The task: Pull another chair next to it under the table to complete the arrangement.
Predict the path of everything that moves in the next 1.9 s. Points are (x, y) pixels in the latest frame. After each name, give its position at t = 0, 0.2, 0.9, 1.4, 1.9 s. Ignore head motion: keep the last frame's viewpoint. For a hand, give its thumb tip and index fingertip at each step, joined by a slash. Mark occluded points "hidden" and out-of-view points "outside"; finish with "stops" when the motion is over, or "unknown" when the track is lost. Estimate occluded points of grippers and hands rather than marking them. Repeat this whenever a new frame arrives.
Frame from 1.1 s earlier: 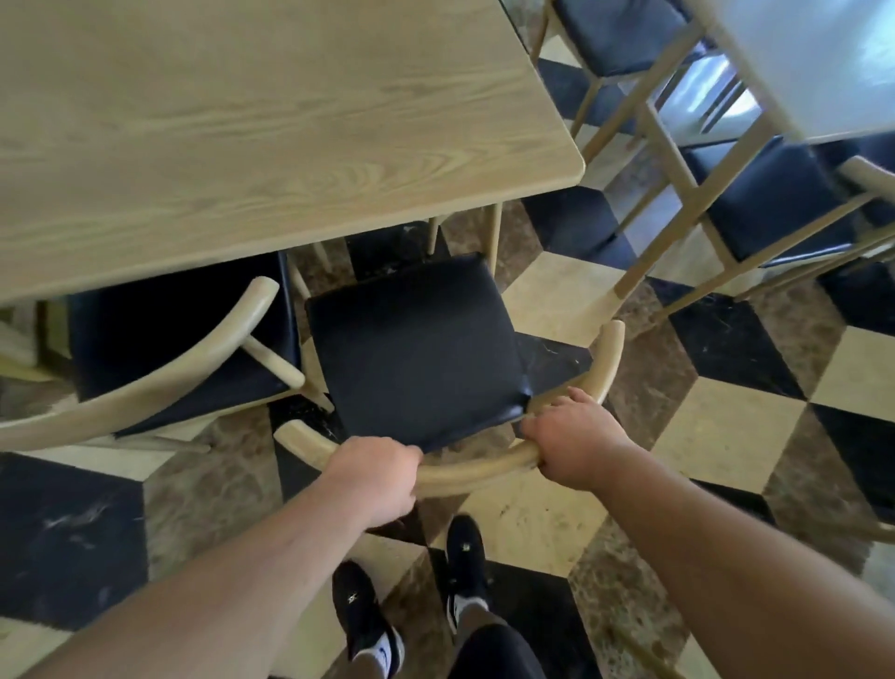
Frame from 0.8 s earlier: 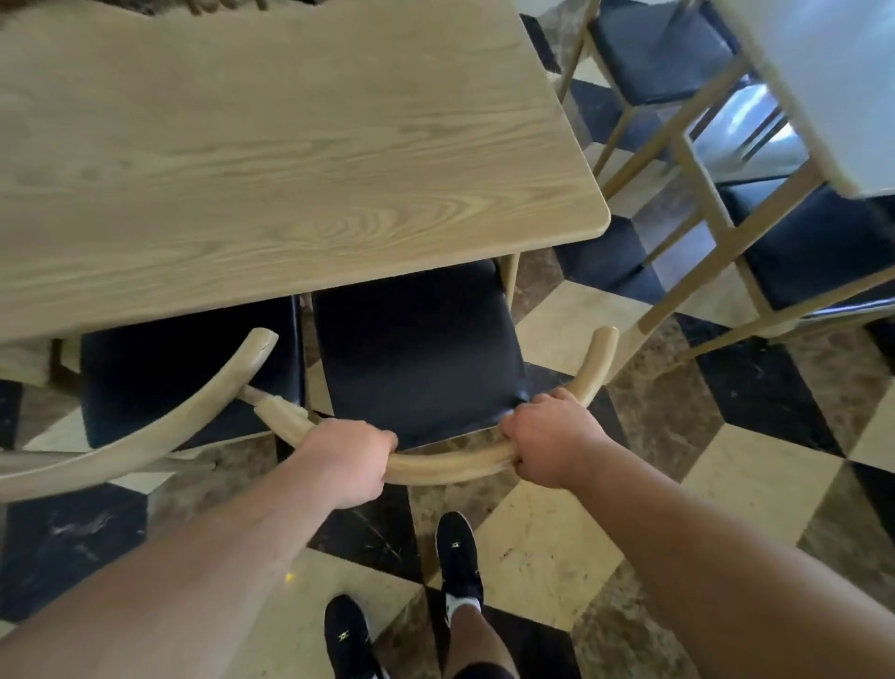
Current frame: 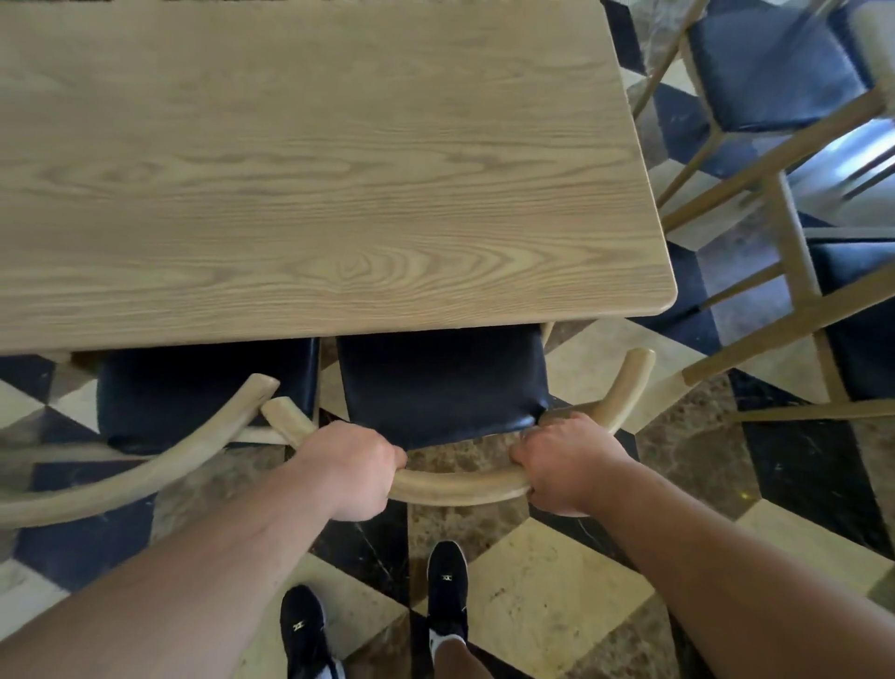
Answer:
wooden chair with black seat: (445, 395) (433, 400) (372, 401) (374, 393) (366, 394)
wooden chair with black seat: (203, 403) (203, 403) (174, 406) (168, 408) (166, 408)
left hand: (375, 485)/(389, 474) (386, 484)/(389, 459) (218, 457)/(210, 444) (206, 470)/(197, 450) (206, 465)/(192, 453)
right hand: (534, 477)/(527, 472) (528, 490)/(522, 471) (303, 451)/(318, 433) stops

